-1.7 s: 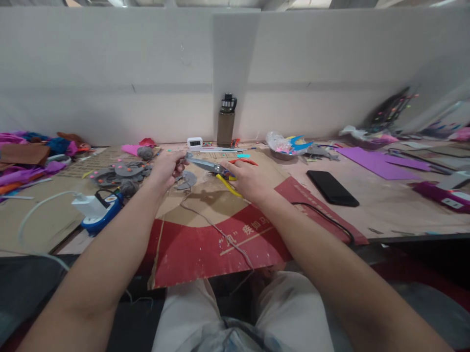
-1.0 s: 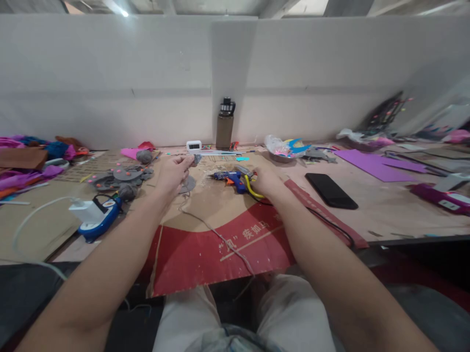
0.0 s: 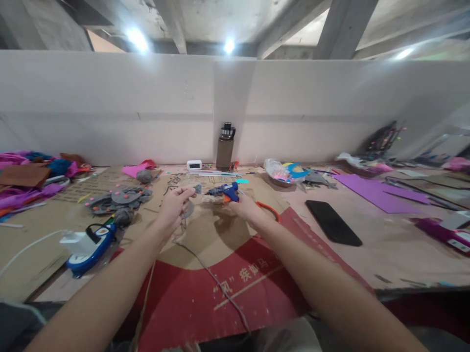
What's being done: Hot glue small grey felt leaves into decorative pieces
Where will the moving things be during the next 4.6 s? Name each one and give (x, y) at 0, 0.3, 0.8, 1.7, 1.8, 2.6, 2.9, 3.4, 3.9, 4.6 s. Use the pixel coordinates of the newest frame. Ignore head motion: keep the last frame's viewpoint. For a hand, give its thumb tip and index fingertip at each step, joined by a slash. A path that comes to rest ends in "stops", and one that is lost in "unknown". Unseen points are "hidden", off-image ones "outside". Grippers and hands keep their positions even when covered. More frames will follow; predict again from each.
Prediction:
blue hot glue gun: (228, 192) (249, 172) (243, 177) (209, 191) stops
right hand: (230, 203)/(230, 204) (233, 201)/(233, 189) (226, 197)/(224, 191) (222, 208)/(219, 201) stops

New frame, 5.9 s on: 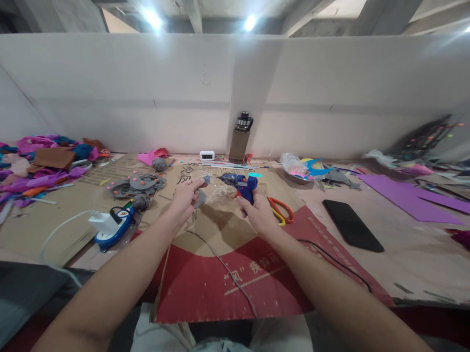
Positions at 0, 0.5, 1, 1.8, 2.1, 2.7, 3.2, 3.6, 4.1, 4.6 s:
blue hot glue gun: (242, 185) (235, 195) (235, 202) stops
small grey felt leaf: (206, 179) (218, 188) (205, 174) (192, 167) (215, 155) (229, 178) (232, 181) stops
left hand: (206, 180)/(204, 185) (216, 187)/(212, 191) (202, 176)/(201, 175) (190, 167)/(189, 166) (210, 155)/(208, 157) (229, 178)/(224, 183) (232, 180)/(229, 181) (230, 180)/(228, 183) stops
right hand: (239, 196)/(237, 191) (244, 201)/(240, 193) (218, 208)/(216, 202) (203, 214)/(203, 220) (221, 191)/(217, 189) (232, 180)/(230, 182) stops

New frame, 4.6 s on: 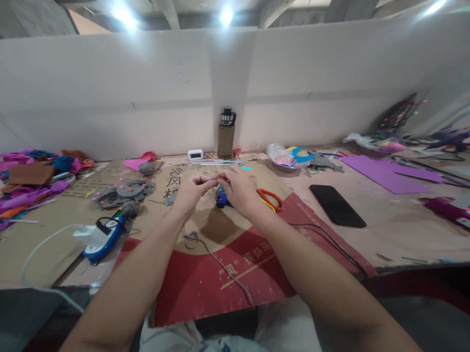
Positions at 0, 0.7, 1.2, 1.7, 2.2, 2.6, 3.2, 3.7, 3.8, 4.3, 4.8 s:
small grey felt leaf: (218, 179) (207, 174) (211, 174) (216, 178) (209, 176) (210, 175) (206, 172) (218, 180) (218, 180) (211, 177) (204, 178)
left hand: (218, 181)/(214, 183) (208, 174)/(205, 177) (212, 175)/(210, 177) (217, 178)/(214, 185) (212, 176)/(209, 179) (211, 175)/(208, 176) (208, 173)/(203, 174) (218, 180)/(215, 182) (219, 182)/(216, 184) (213, 179)/(207, 183) (206, 178)/(201, 183)
right hand: (219, 177)/(217, 181) (212, 187)/(215, 199) (222, 175)/(218, 175) (222, 178)/(222, 180) (230, 167)/(229, 180) (224, 173)/(220, 175) (221, 178)/(220, 177) (219, 175)/(220, 175) (221, 176)/(223, 179) (238, 165)/(238, 175) (218, 190)/(210, 194)

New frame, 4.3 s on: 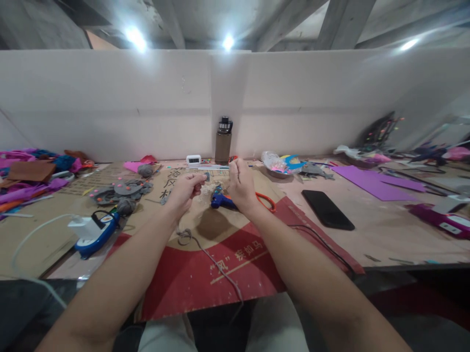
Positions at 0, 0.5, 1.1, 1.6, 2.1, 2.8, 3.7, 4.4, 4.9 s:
scissors with yellow and red handles: (262, 200) (262, 200) (262, 200) (235, 204) (220, 174) (207, 183) (202, 183) (206, 181) (206, 182)
small grey felt leaf: (206, 176) (200, 178) (197, 173) (195, 171) (194, 169) (197, 172) stops
left hand: (208, 177)/(203, 182) (202, 178)/(197, 182) (198, 175)/(194, 176) (195, 171)/(192, 173) (194, 168)/(194, 170) (199, 171)/(197, 170) stops
right hand: (231, 163)/(231, 173) (213, 188)/(205, 191) (250, 177)/(243, 175) (247, 200)/(247, 201) (236, 179)/(233, 163) (220, 190)/(217, 175) stops

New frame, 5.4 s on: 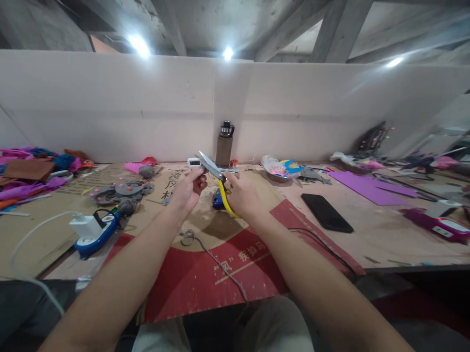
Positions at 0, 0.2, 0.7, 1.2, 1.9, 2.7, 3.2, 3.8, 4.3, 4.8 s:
scissors with yellow and red handles: (221, 176) (230, 171) (238, 164) (242, 166) (237, 166) (223, 175) (222, 175) (223, 177) (223, 177) (230, 171)
small grey felt leaf: (204, 169) (204, 168) (218, 175) (225, 177) (210, 170) (203, 171) (202, 171) (203, 170) stops
left hand: (205, 169)/(201, 170) (205, 170)/(201, 170) (220, 178)/(220, 175) (224, 180)/(223, 178) (212, 174)/(208, 172) (207, 173)/(203, 170) (206, 173)/(201, 169) (206, 174)/(201, 171) (206, 175)/(202, 173) (206, 172)/(203, 169)
right hand: (227, 188)/(223, 176) (226, 178)/(225, 173) (224, 176)/(227, 161) (226, 176)/(230, 166) (226, 176)/(229, 164) (226, 187)/(223, 171) (225, 187)/(223, 171) (222, 186)/(221, 174) (224, 186)/(221, 174) (224, 178)/(226, 169)

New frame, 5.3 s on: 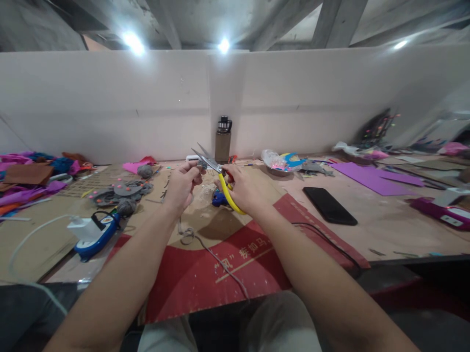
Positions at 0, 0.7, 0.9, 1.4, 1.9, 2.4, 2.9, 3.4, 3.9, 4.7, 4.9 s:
scissors with yellow and red handles: (220, 170) (221, 172) (221, 172) (237, 164) (256, 184) (275, 190) stops
small grey felt leaf: (201, 167) (202, 169) (203, 167) (209, 166) (209, 167) (220, 174) (215, 174) (218, 173) (217, 172) (220, 174) (221, 175)
left hand: (203, 170)/(204, 166) (205, 172)/(204, 172) (206, 171)/(207, 168) (210, 170)/(210, 168) (211, 171)/(210, 169) (222, 178)/(219, 171) (219, 176)/(215, 177) (217, 175)/(216, 173) (218, 174)/(219, 170) (220, 178)/(217, 175) (222, 180)/(220, 177)
right hand: (218, 181)/(219, 170) (219, 183)/(220, 170) (218, 182)/(220, 173) (238, 176)/(237, 164) (258, 188)/(263, 184) (224, 173)/(224, 177) (246, 164)/(248, 174) (228, 173)/(230, 173) (222, 172)/(224, 176) (227, 174)/(227, 175) (225, 178)/(225, 181)

